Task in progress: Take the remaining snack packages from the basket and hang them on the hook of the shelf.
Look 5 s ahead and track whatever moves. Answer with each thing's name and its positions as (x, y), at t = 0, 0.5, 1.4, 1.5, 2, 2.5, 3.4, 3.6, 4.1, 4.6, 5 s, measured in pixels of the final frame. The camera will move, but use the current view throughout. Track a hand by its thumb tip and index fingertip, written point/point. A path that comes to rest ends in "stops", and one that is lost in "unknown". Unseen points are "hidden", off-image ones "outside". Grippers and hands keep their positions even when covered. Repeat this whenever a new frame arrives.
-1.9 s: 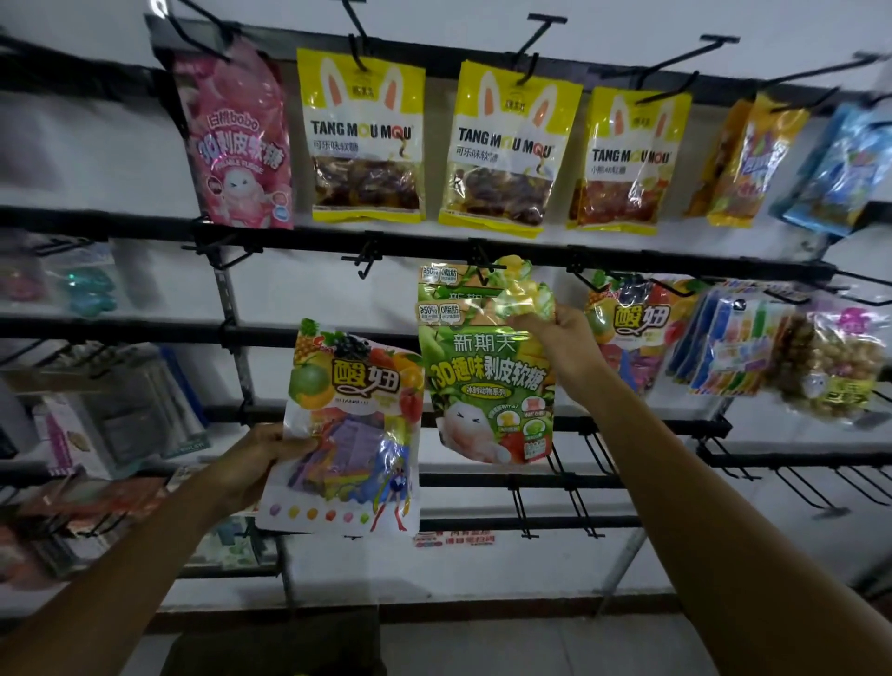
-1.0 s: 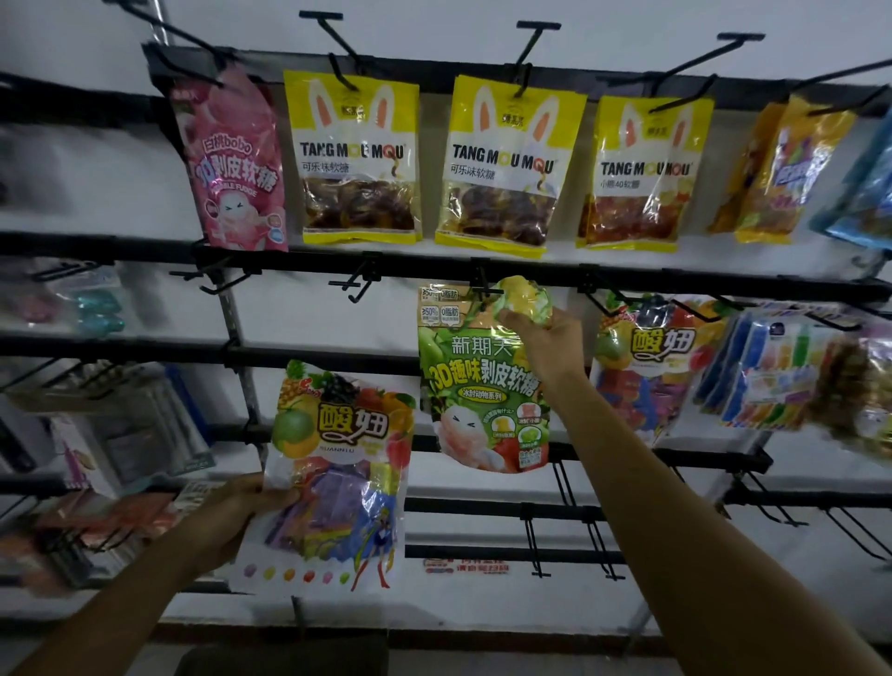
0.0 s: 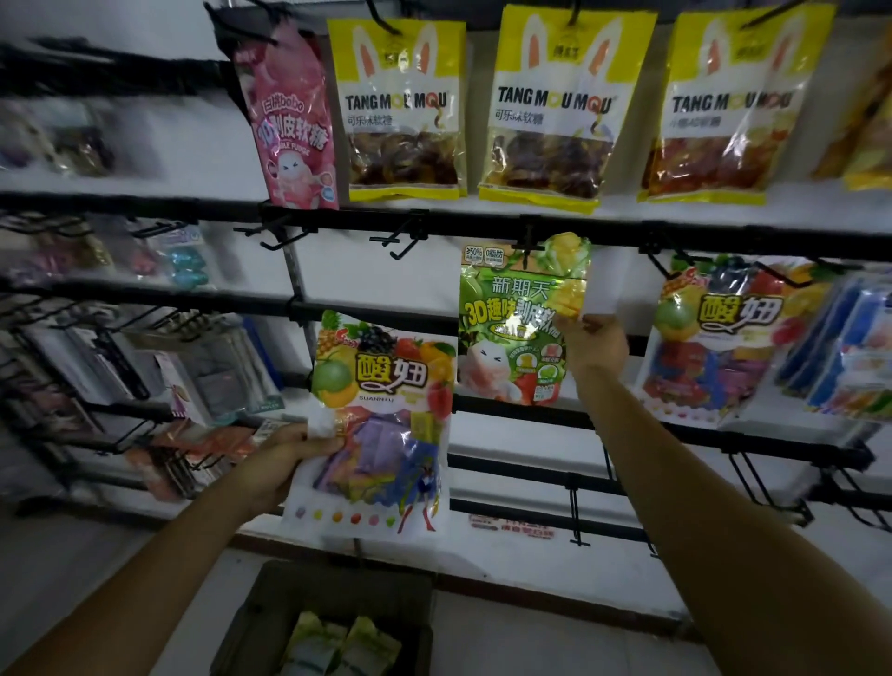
white fruit-print candy bag: (376, 425) (387, 419) (723, 523) (755, 522) (812, 478) (771, 358) (735, 362) (729, 353) (725, 348) stops
left hand: (350, 453)/(357, 440) (351, 433)/(363, 430) (669, 392)/(662, 375) (706, 383)/(695, 368) (763, 369)/(759, 354) (715, 319)/(700, 322) (670, 319)/(672, 318) (668, 323)/(662, 321) (665, 319)/(658, 324) (630, 459)/(618, 427) (475, 564)/(465, 516)
right hand: (555, 315)/(572, 323) (478, 376)/(472, 386) (821, 502)/(812, 486) (848, 499)/(838, 485) (878, 351)/(871, 329) (834, 281)/(828, 284) (784, 278)/(786, 283) (783, 273)/(799, 264) (726, 338)/(756, 301) (662, 469)/(670, 430) (504, 561)/(504, 510)

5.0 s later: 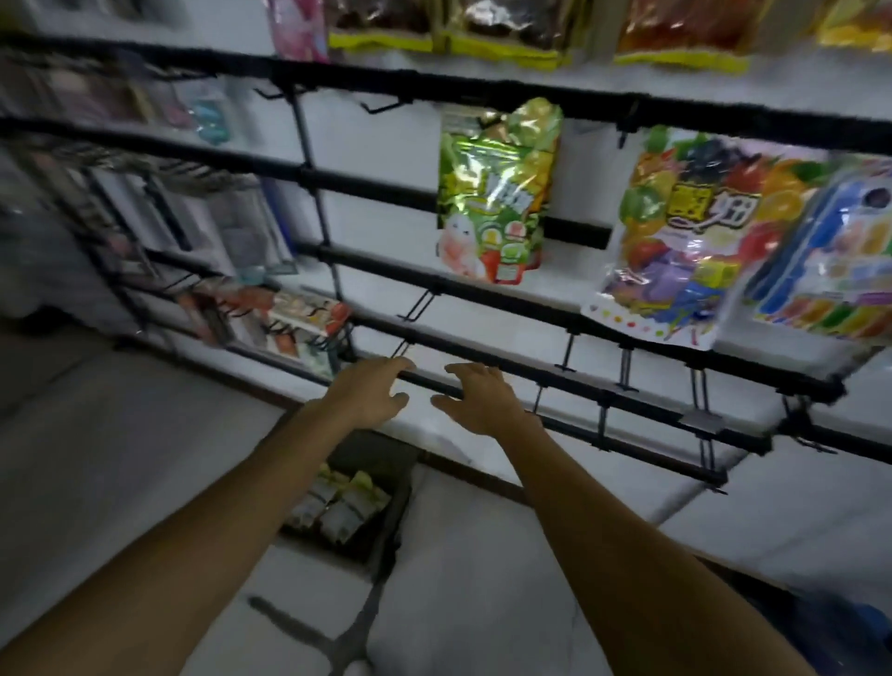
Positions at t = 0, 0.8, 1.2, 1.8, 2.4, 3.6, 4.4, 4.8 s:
green peelable gummy pouch: (354, 507) (354, 507) (354, 507) (354, 507) (354, 505) (333, 503) (320, 501) (312, 500)
left hand: (408, 393)/(412, 359) (254, 444)/(266, 422) (240, 444)/(251, 429) (278, 491)/(284, 477) (312, 518)/(319, 511) (322, 510)/(324, 502) (301, 503)/(302, 494) (291, 499)/(296, 490)
right hand: (433, 396)/(450, 364) (272, 437)/(290, 428) (255, 433)/(277, 431) (303, 477)/(312, 474) (339, 515)/(345, 517) (327, 514)/(327, 512) (326, 502)/(325, 501) (323, 499)/(323, 506)

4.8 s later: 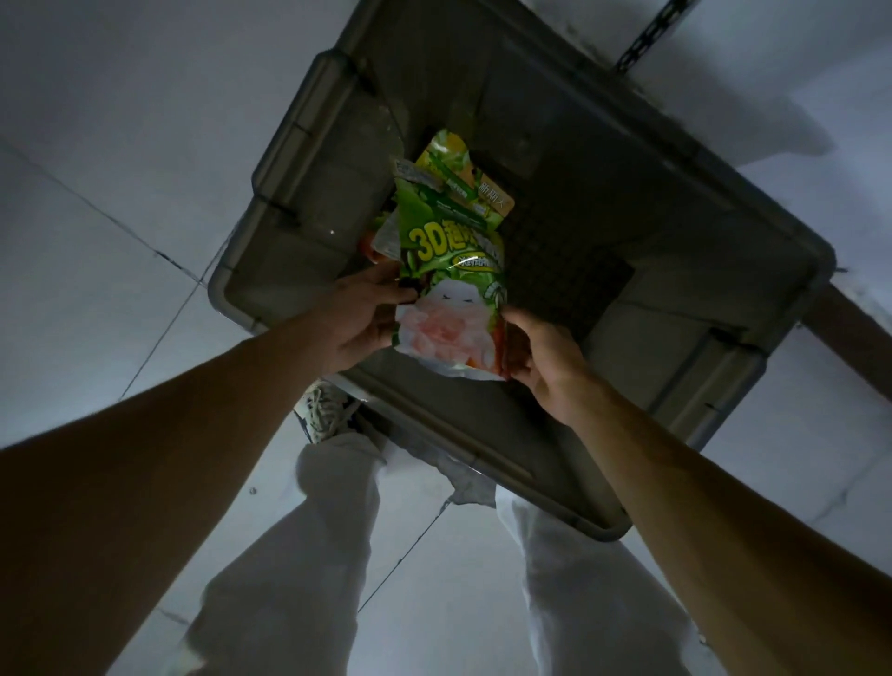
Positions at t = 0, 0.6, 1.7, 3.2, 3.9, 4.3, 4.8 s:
green peelable gummy pouch: (450, 272) (457, 292) (406, 244) (422, 359) hidden hidden hidden
green peelable gummy pouch: (453, 181) (453, 181) (470, 197) (536, 327) hidden hidden hidden
left hand: (416, 297)/(431, 275) (429, 315)/(426, 283) (384, 276)/(382, 259) (365, 509)/(394, 380) unknown
right hand: (498, 312)/(491, 320) (491, 319)/(502, 319) (450, 262)/(443, 264) (596, 452)/(559, 474) unknown

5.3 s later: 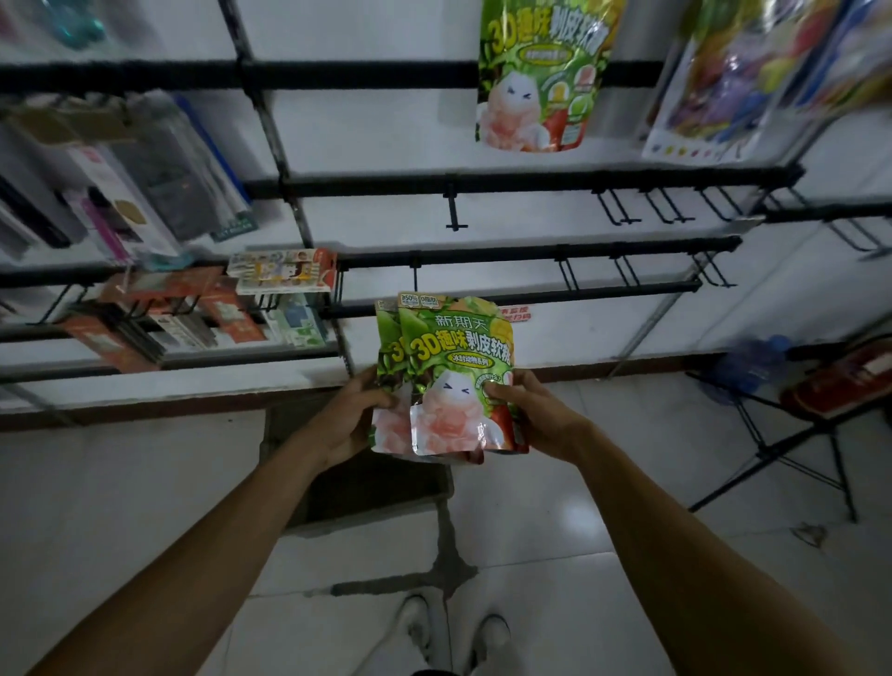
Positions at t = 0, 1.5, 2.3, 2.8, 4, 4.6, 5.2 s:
green peelable gummy pouch: (394, 379) (608, 263) outside outside (635, 88) (611, 131) (456, 107)
green peelable gummy pouch: (461, 374) outside hidden outside outside outside outside
left hand: (403, 408)/(413, 372) (594, 299)/(603, 258) (870, 17)/outside outside (608, 126)/(614, 96) (594, 169)/(591, 143) (440, 147)/(438, 129)
right hand: (484, 391)/(492, 382) (804, 328)/(800, 312) outside outside (859, 65)/(839, 72) (827, 94)/(812, 88) (646, 61)/(639, 59)

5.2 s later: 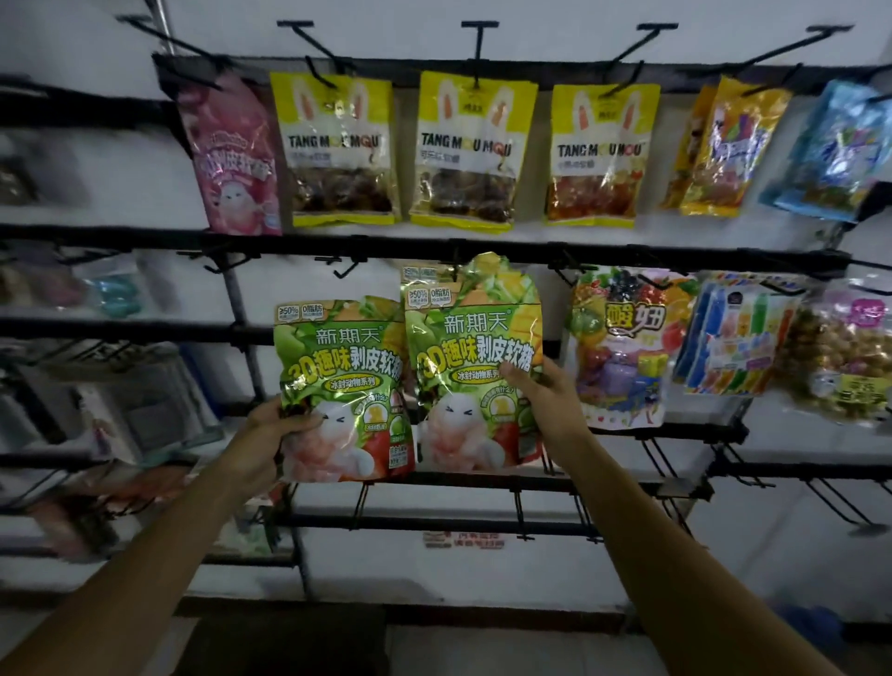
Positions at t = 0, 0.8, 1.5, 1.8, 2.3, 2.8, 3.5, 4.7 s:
green peelable gummy pouch: (344, 390) (331, 387) (335, 392) (342, 390) (340, 413) (373, 399) (454, 401) (450, 348)
green peelable gummy pouch: (475, 371) (388, 336) (411, 330) (421, 307) (413, 325) (442, 316) (442, 316) hidden
left hand: (323, 422)/(327, 406) (306, 414)/(311, 397) (313, 419)/(316, 401) (322, 416)/(327, 394) (315, 438)/(323, 413) (345, 433)/(352, 409) (413, 333)/(414, 323) (424, 284)/(410, 300)
right hand: (502, 367)/(501, 362) (476, 353)/(480, 345) (478, 349)/(482, 344) (477, 334)/(483, 337) (476, 372)/(485, 379) (463, 385)/(462, 395) (486, 379)/(482, 372) (480, 281)/(508, 273)

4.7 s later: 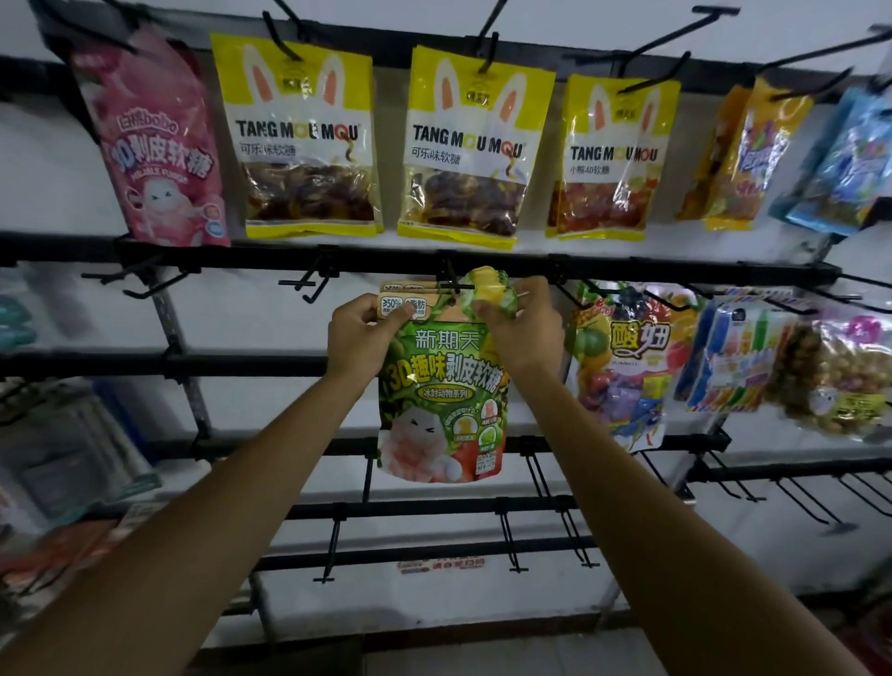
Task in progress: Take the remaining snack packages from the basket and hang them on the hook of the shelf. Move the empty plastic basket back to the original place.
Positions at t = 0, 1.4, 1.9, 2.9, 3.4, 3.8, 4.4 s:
gray plastic basket: (286, 659) (286, 659) (286, 659) (286, 659) (286, 659) (286, 659) outside
left hand: (411, 306)/(395, 327) (497, 467)/(495, 411) (272, 599)/(289, 522) outside outside outside outside
right hand: (478, 302)/(509, 293) (544, 464)/(560, 413) (296, 583)/(331, 512) outside outside outside outside

